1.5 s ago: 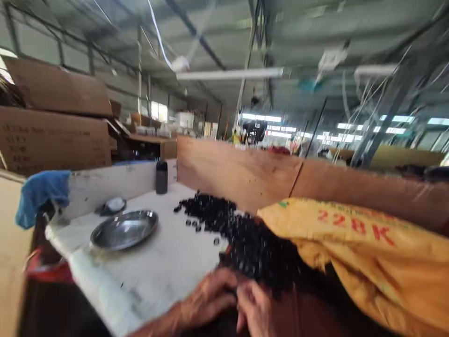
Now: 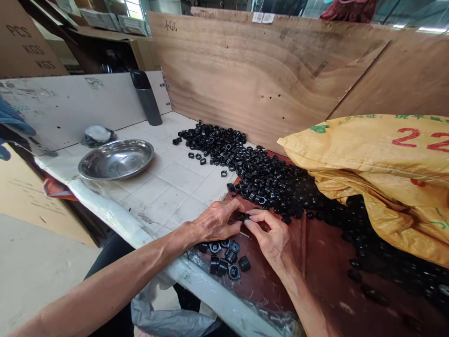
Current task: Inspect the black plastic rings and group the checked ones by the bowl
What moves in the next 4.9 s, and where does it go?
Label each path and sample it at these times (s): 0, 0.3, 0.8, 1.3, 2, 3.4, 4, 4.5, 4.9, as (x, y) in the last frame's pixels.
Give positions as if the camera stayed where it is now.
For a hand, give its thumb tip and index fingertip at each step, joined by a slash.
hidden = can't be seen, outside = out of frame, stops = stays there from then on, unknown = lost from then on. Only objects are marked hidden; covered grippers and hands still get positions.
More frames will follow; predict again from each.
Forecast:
small bunch of black plastic rings: (224, 259) (224, 259) (224, 259) (224, 259) (224, 259) (237, 257) (195, 230) (163, 200) (153, 197)
left hand: (238, 222)/(243, 214) (242, 221)/(246, 214) (244, 221)/(247, 214) (244, 222)/(249, 217) (243, 221)/(246, 213) (237, 288)/(244, 241) (192, 233)/(204, 222) (167, 192)/(169, 188) (243, 207)/(241, 183)
right hand: (248, 219)/(248, 223) (251, 219)/(251, 215) (253, 218)/(251, 214) (251, 217)/(249, 224) (250, 221)/(251, 234) (241, 267)/(233, 238) (196, 240)/(195, 223) (211, 207)/(209, 204) (270, 219)/(280, 213)

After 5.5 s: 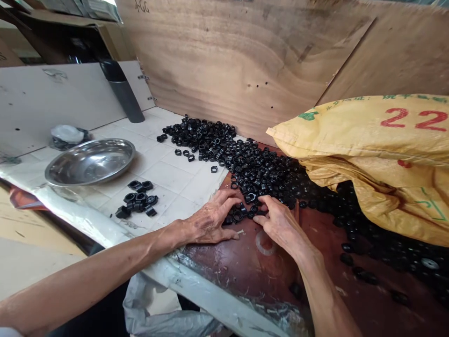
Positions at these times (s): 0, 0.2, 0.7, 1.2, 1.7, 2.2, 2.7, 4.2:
black plastic ring: hidden hidden (255, 220) (234, 209) (236, 202) stops
left hand: (241, 238)/(248, 204) (240, 224)/(239, 198) (225, 209)/(224, 208) (234, 207)/(234, 200) (237, 206)/(237, 198) stops
right hand: (259, 215)/(256, 204) (263, 214)/(260, 210) (256, 224)/(259, 224) (235, 215)/(231, 207) (238, 206)/(239, 200) (240, 204)/(239, 195) (239, 205)/(238, 214) (239, 202)/(243, 196)

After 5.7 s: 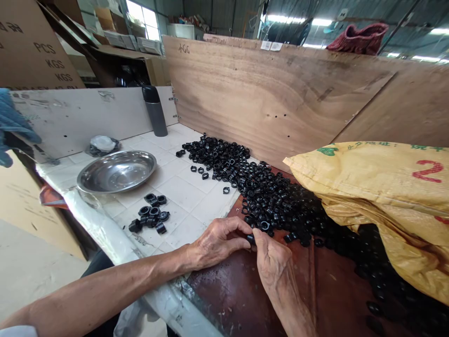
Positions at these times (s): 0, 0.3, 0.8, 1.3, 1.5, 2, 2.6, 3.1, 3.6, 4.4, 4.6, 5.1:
black plastic ring: (251, 240) (252, 231) (251, 231) (251, 231) (250, 231) (251, 232) (250, 230) (250, 235) (250, 233) (254, 244) (254, 233) (250, 235)
left hand: (252, 245)/(252, 236) (254, 237)/(251, 229) (252, 236)/(251, 229) (253, 239)/(251, 230) (253, 237)/(252, 230) (252, 238)/(252, 230) (251, 236)/(251, 229) (253, 238)/(252, 230) (253, 237)/(251, 230) (249, 246)/(256, 241) (252, 238)/(251, 227) (254, 239)/(251, 229)
right hand: (256, 231)/(250, 245) (257, 235)/(254, 224) (255, 237)/(256, 229) (254, 234)/(253, 227) (254, 237)/(251, 232) (255, 236)/(250, 232) (257, 236)/(251, 232) (257, 233)/(252, 243) (255, 234)/(251, 243) (254, 233)/(253, 244) (257, 230)/(253, 234) (255, 237)/(252, 235)

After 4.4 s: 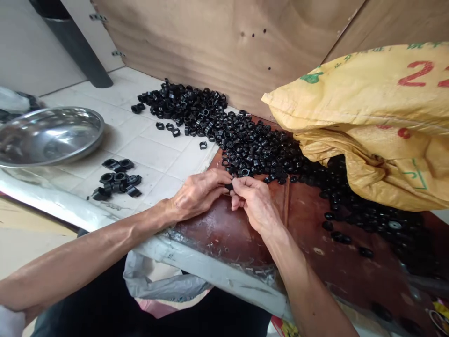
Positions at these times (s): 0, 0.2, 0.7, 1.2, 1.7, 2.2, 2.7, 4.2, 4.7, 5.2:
black plastic ring: (230, 186) (229, 176) (223, 178) (225, 192) (200, 215) stops
left hand: (227, 191)/(234, 185) (229, 183)/(229, 174) (229, 182)/(227, 175) (224, 196)/(230, 191) (226, 193)/(225, 186) (224, 190)/(227, 187) (224, 190)/(226, 181) (227, 182)/(229, 176) stops
right hand: (231, 178)/(232, 188) (233, 174)/(231, 180) (231, 181)/(230, 181) (236, 175)/(239, 190) (243, 195)/(240, 188) (241, 189)/(236, 183) (232, 184)/(232, 180) (232, 180)/(231, 177) (231, 180)/(230, 175) (232, 180)/(225, 177)

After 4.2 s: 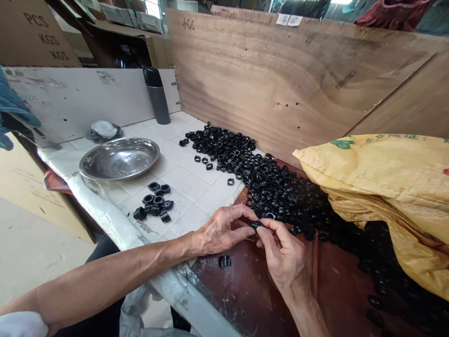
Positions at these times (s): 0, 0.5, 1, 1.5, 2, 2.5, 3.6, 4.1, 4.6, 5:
black plastic ring: (256, 225) (258, 224) (256, 225) (254, 217) (257, 223) (254, 226) (244, 275) stops
black plastic ring: hidden hidden hidden hidden hidden hidden hidden (279, 225) (258, 222) (258, 223)
left hand: (258, 230)/(258, 223) (260, 231)/(258, 223) (257, 228)/(257, 223) (258, 222)/(256, 215) (258, 226)/(257, 219) (252, 229)/(256, 223) (244, 220)/(250, 216) (246, 227)/(251, 217) (257, 227)/(255, 216) (258, 229)/(257, 219)
right hand: (261, 228)/(258, 223) (261, 228)/(260, 222) (263, 229)/(255, 224) (260, 230)/(259, 244) (260, 230)/(260, 232) (257, 228)/(255, 229) (283, 236)/(283, 231) (275, 225)/(275, 222) (265, 228)/(264, 223) (263, 228)/(259, 220)

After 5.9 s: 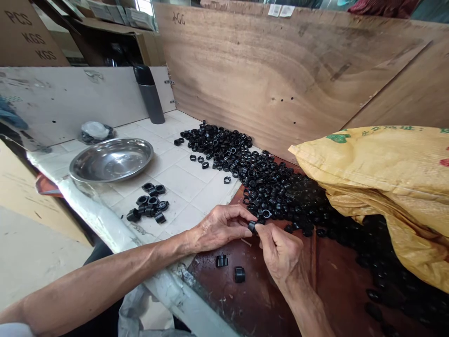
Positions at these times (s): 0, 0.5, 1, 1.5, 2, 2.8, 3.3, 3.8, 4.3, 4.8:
black plastic ring: (253, 227) (249, 222) (251, 223) (233, 261) stops
black plastic ring: hidden hidden hidden hidden hidden (292, 273) (270, 222) (251, 224) stops
left hand: (257, 232)/(258, 223) (254, 227)/(253, 218) (253, 229)/(254, 223) (251, 247)/(236, 241) (245, 225)/(249, 218) (250, 232)/(250, 220) (245, 232)/(251, 219) (250, 231)/(253, 218) (253, 234)/(255, 223) (254, 233)/(253, 221)
right hand: (261, 226)/(260, 245) (254, 229)/(256, 240) (254, 228)/(253, 226) (276, 236)/(278, 238) (273, 233)/(274, 233) (286, 274)/(286, 269) (268, 225)/(268, 220) (259, 227)/(253, 223) (259, 232)/(255, 224) (264, 227)/(261, 251)

